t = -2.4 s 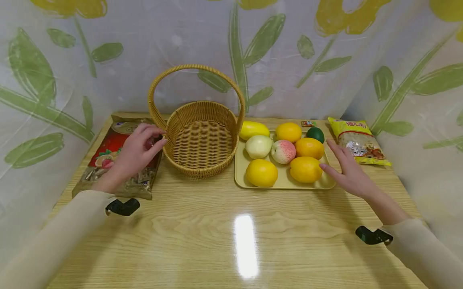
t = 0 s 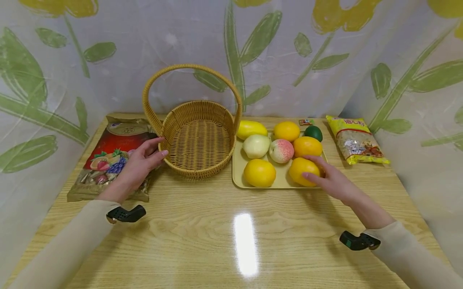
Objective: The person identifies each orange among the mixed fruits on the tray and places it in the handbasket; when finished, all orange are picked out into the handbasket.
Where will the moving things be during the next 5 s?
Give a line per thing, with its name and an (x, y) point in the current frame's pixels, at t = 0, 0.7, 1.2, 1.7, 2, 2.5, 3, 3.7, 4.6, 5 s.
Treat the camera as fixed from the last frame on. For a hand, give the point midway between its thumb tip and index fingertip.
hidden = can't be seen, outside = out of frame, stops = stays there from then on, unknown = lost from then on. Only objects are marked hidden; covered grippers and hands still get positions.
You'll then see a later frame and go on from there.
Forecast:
orange: (304, 172) (279, 152) (211, 134) (196, 121) (193, 121) (190, 123) (193, 122) stops
right hand: (297, 163) (271, 144) (199, 125) (190, 111) (188, 112) (185, 114) (186, 109) (239, 138) (264, 167) (255, 168)

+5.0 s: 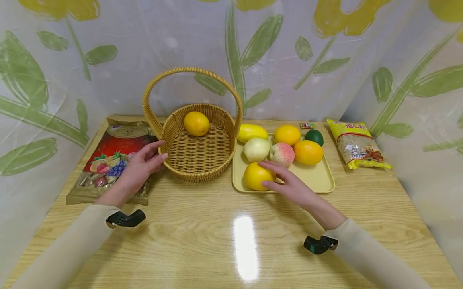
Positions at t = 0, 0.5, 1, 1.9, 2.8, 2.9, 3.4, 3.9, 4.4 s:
orange: (259, 177) (261, 177) (262, 176) (262, 177) (255, 170) (252, 167) (228, 140) (198, 138) (181, 144)
right hand: (255, 172) (255, 173) (254, 173) (253, 173) (248, 164) (245, 161) (218, 133) (184, 132) (169, 137)

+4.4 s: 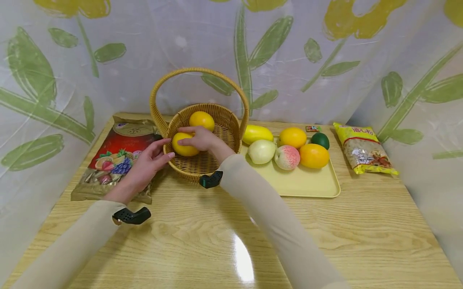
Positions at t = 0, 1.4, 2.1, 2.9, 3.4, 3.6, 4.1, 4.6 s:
orange: (313, 156) (313, 156) (313, 156) (312, 156) (313, 156) (313, 157) (317, 164) (318, 166)
right hand: (174, 137) (235, 159) (317, 141) (309, 146) (307, 147) (308, 148) (308, 155) (309, 157)

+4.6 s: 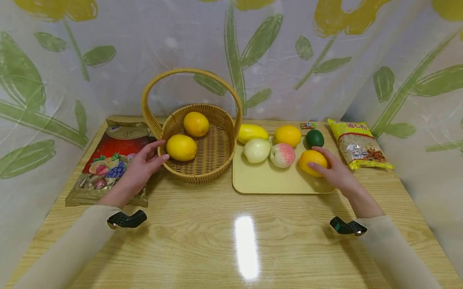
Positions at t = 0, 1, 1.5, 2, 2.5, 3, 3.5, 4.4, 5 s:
orange: (313, 163) (316, 158) (298, 155) (276, 157) (248, 130) (233, 126) (216, 130) (208, 137) (209, 138)
right hand: (304, 154) (308, 149) (292, 145) (266, 150) (238, 121) (222, 117) (203, 120) (194, 132) (196, 134)

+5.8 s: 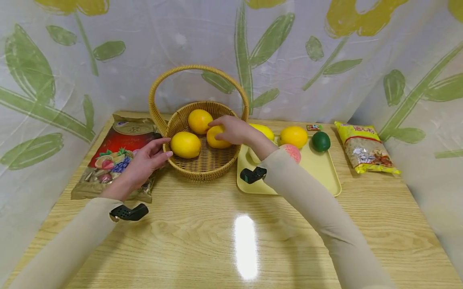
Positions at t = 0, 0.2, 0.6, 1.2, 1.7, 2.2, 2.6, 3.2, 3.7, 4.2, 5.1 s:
right hand: (207, 132) (216, 138) (272, 135) (309, 145) (298, 134) (287, 130) (286, 133) (284, 134) (284, 134) (287, 129) (277, 121)

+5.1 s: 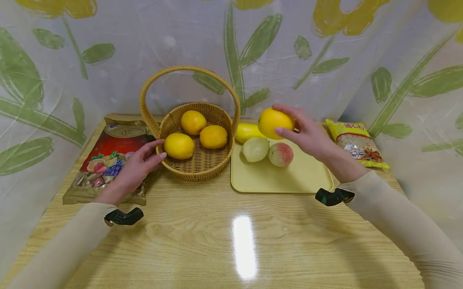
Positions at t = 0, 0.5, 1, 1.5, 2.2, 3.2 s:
orange: (276, 124) (253, 131) (225, 137) (212, 140) (205, 158) (206, 159)
right hand: (268, 119) (245, 125) (215, 132) (200, 136) (192, 155) (195, 156)

